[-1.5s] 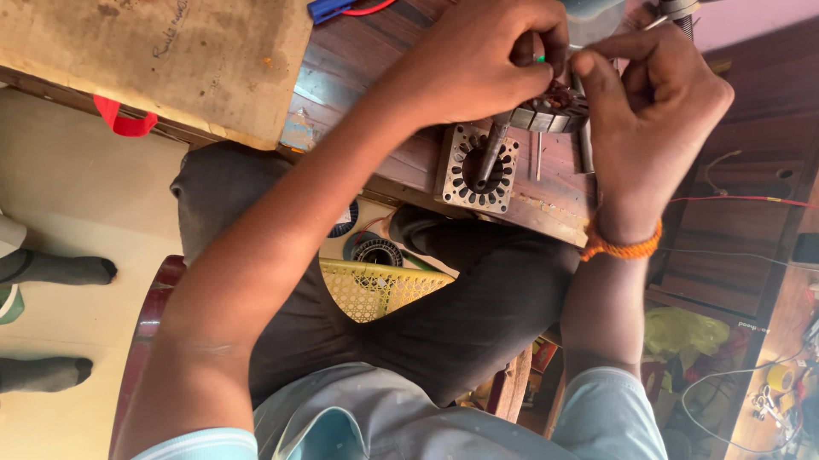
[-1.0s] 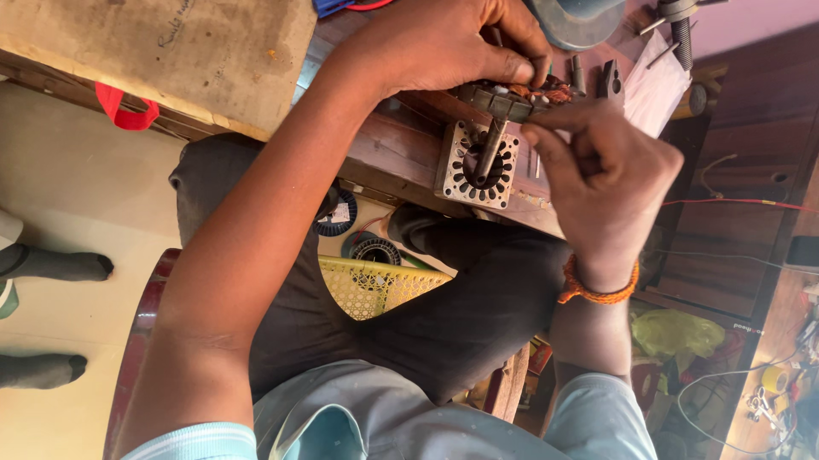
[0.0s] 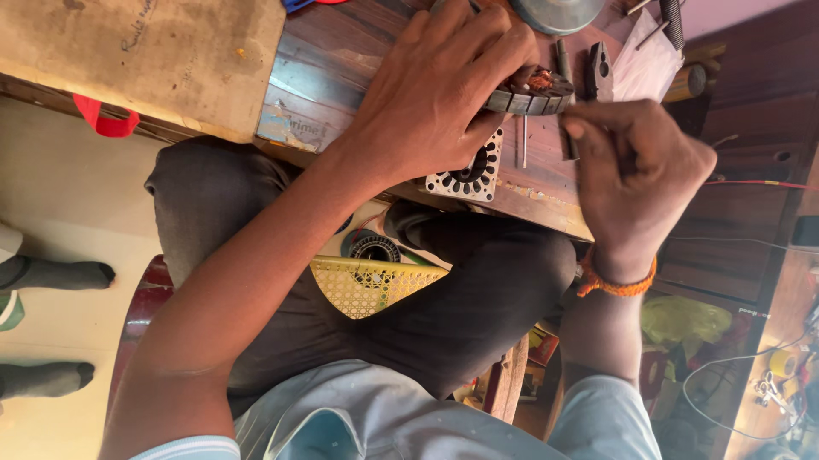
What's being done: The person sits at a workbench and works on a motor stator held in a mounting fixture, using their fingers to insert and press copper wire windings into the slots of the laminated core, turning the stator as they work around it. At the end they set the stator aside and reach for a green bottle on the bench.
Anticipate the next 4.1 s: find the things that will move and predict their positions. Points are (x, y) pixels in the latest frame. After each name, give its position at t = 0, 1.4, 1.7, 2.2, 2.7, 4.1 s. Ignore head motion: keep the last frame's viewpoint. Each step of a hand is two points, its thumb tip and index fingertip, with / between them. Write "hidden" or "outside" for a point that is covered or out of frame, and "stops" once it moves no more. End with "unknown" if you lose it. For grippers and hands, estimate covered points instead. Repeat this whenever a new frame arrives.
round motor stator with copper windings and shaft: (514, 93) (514, 91) (508, 93) (498, 92) (508, 93) (519, 94)
left hand: (488, 109)/(516, 58) (499, 114)/(523, 40) (543, 97)/(507, 48) (514, 72)/(530, 58) (519, 85)/(520, 58) (497, 109)/(530, 67)
right hand: (581, 113)/(583, 114) (577, 48)/(581, 47) (569, 18)/(570, 18) (543, 92)/(559, 86) (477, 159)/(484, 152) (577, 68)/(583, 69)

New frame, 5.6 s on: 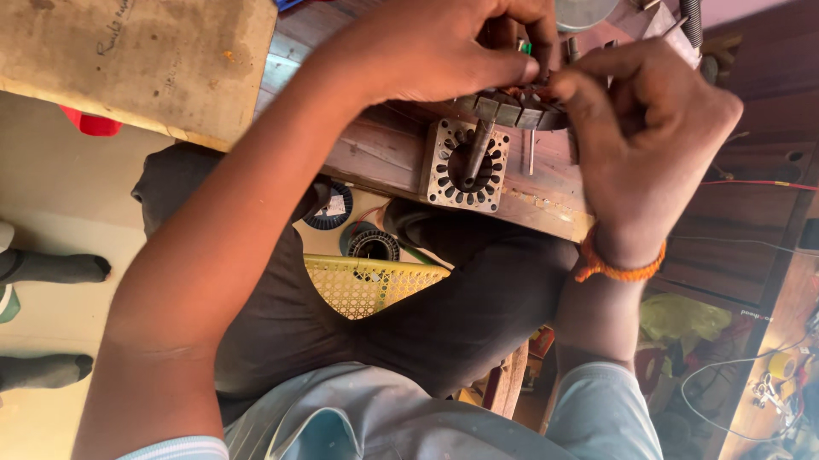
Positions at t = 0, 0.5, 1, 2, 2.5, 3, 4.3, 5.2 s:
round motor stator with copper windings and shaft: (509, 103) (502, 97) (512, 98) (525, 102) stops
left hand: (527, 74)/(535, 63) (518, 77)/(535, 55) (523, 76)/(541, 58) (507, 120)/(528, 87) (505, 121)/(535, 88) (560, 67)/(532, 41) (502, 119)/(523, 84) (503, 118)/(527, 82)
right hand: (565, 64)/(584, 76) (520, 120)/(542, 122) (493, 154)/(495, 153) (580, 147)/(586, 150) (587, 72)/(588, 77) (594, 32)/(600, 34) (603, 152)/(611, 145) (616, 69)/(622, 80)

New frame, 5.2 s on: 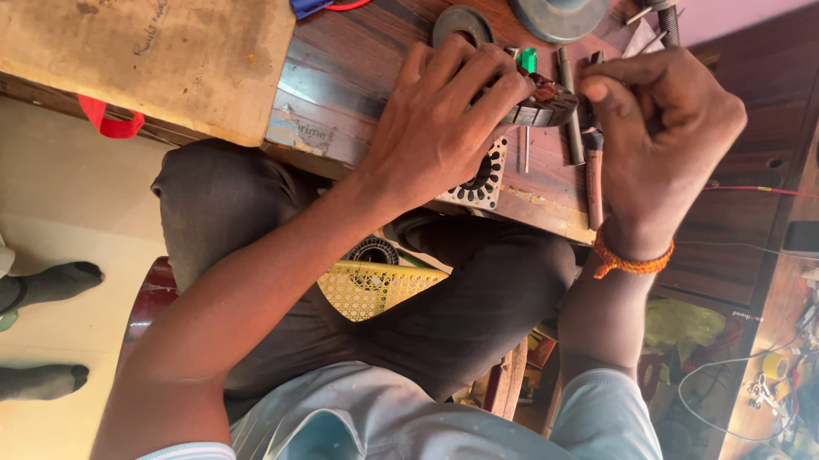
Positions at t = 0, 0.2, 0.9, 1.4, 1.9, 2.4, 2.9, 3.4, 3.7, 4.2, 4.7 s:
round motor stator with copper windings and shaft: (522, 102) (522, 101) (523, 102) (522, 100) (521, 102) (522, 102) (521, 103) (522, 104) (522, 103) (523, 103) (502, 105)
left hand: (498, 120)/(520, 85) (495, 110)/(519, 82) (503, 123)/(520, 86) (503, 123)/(520, 87) (511, 131)/(518, 86) (509, 133)/(516, 85) (507, 129)/(513, 86) (508, 130)/(512, 85) (510, 129)/(513, 88) (548, 68)/(528, 17) (504, 81)/(522, 76)
right hand: (600, 74)/(604, 83) (582, 55)/(591, 67) (574, 82)/(587, 84) (573, 56)/(584, 70) (581, 49)/(597, 65) (599, 52)/(617, 70) (587, 60)/(607, 71) (578, 50)/(598, 63) (581, 15)/(597, 38) outside/(589, 8) (530, 133)/(547, 121)

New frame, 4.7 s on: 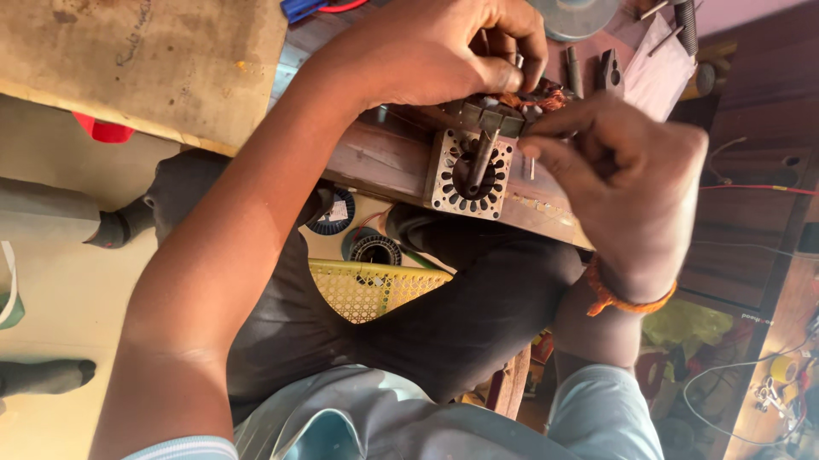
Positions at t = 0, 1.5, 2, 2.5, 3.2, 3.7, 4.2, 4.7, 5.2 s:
round motor stator with copper windings and shaft: (504, 110) (512, 120) (503, 118) (494, 119) (480, 119) (500, 111) (508, 117) (512, 118) (485, 120)
left hand: (506, 85)/(526, 79) (490, 155)/(539, 81) (471, 141)/(520, 94) (465, 139)/(503, 98) (495, 81)/(506, 67) (493, 107)/(501, 89) (482, 144)/(510, 91) (512, 149)/(500, 88) (498, 92)/(507, 84)
right hand: (534, 141)/(552, 129) (521, 205)/(520, 184) (527, 188)/(528, 185) (559, 106)/(564, 110) (532, 95)/(556, 93) (466, 196)/(470, 184) (571, 174)/(574, 171) (546, 58)/(577, 86) (522, 121)/(546, 110)

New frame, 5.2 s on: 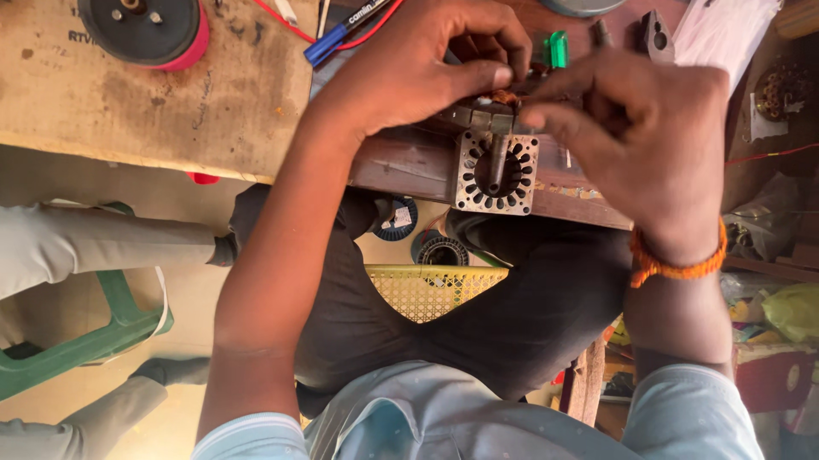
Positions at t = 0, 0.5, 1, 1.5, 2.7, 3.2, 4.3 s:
round motor stator with copper windings and shaft: (502, 109) (520, 98) (528, 103) (526, 103) (528, 104) (533, 105) (512, 105)
left hand: (511, 77)/(520, 67) (523, 129)/(511, 79) (513, 136)/(521, 81) (536, 132)/(511, 77) (522, 146)/(517, 82) (507, 130)/(521, 84) (517, 77)/(526, 70)
right hand: (532, 105)/(556, 89) (495, 181)/(499, 173) (602, 144)/(606, 142) (568, 12)/(579, 13) (547, 176)/(547, 171) (590, 106)/(595, 106) (534, 129)/(553, 114)

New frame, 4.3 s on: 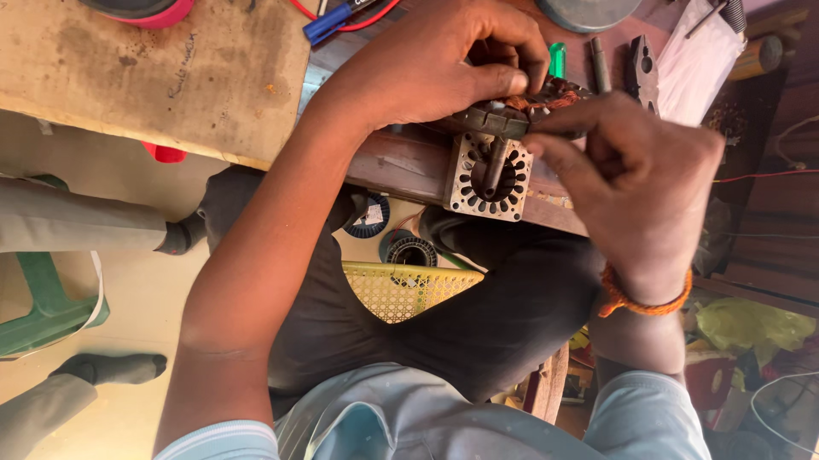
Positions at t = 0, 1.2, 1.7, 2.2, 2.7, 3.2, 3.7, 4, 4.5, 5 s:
round motor stator with copper windings and shaft: (512, 111) (539, 113) (532, 117) (514, 115) (530, 113) (540, 115) (540, 117) (543, 115) (537, 115) (534, 116)
left hand: (520, 84)/(529, 78) (504, 139)/(530, 97) (563, 88)/(534, 42) (529, 93)/(537, 79) (532, 161)/(526, 90) (516, 135)/(540, 94) (516, 127)/(540, 97) (516, 130)/(542, 97) (552, 67)/(533, 39) (552, 78)/(550, 54)
right hand: (536, 137)/(557, 123) (587, 88)/(591, 87) (578, 15)/(587, 22) (540, 125)/(559, 115) (509, 176)/(523, 178) (599, 147)/(605, 145) (569, 59)/(574, 48) (560, 45)/(567, 39) (598, 9)/(617, 20) (590, 31)/(608, 44)

